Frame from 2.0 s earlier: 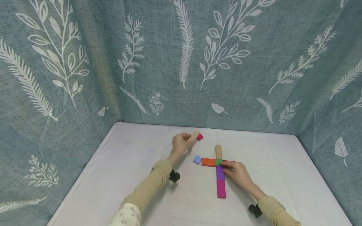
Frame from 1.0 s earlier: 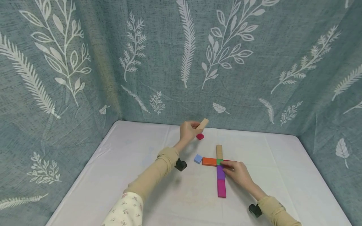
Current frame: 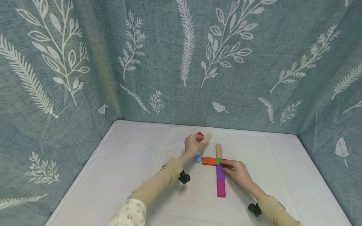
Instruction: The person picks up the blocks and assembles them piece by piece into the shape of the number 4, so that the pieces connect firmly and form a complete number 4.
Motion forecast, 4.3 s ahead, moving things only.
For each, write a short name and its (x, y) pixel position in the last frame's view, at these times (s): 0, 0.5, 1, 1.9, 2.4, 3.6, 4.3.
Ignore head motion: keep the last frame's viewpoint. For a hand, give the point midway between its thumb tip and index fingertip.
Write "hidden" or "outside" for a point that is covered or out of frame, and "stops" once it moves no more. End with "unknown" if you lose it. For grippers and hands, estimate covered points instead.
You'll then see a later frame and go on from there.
natural wood rectangular block: (206, 139) (205, 147) (204, 149) stops
left hand: (198, 139) (196, 147) (195, 149) (195, 150) (195, 149) (192, 133) (189, 123)

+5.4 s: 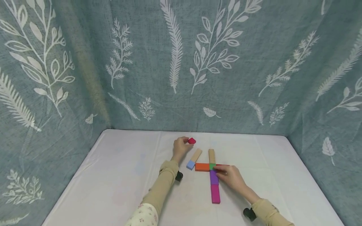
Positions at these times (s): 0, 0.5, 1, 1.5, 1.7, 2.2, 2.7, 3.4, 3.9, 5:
small red square block: (192, 141) (192, 142) (191, 142) (189, 138) (187, 134) (187, 122) (195, 127) (200, 137) (202, 145) (201, 148)
left hand: (184, 141) (184, 141) (183, 142) (181, 137) (179, 133) (178, 122) (186, 125) (191, 136) (194, 142) (192, 146)

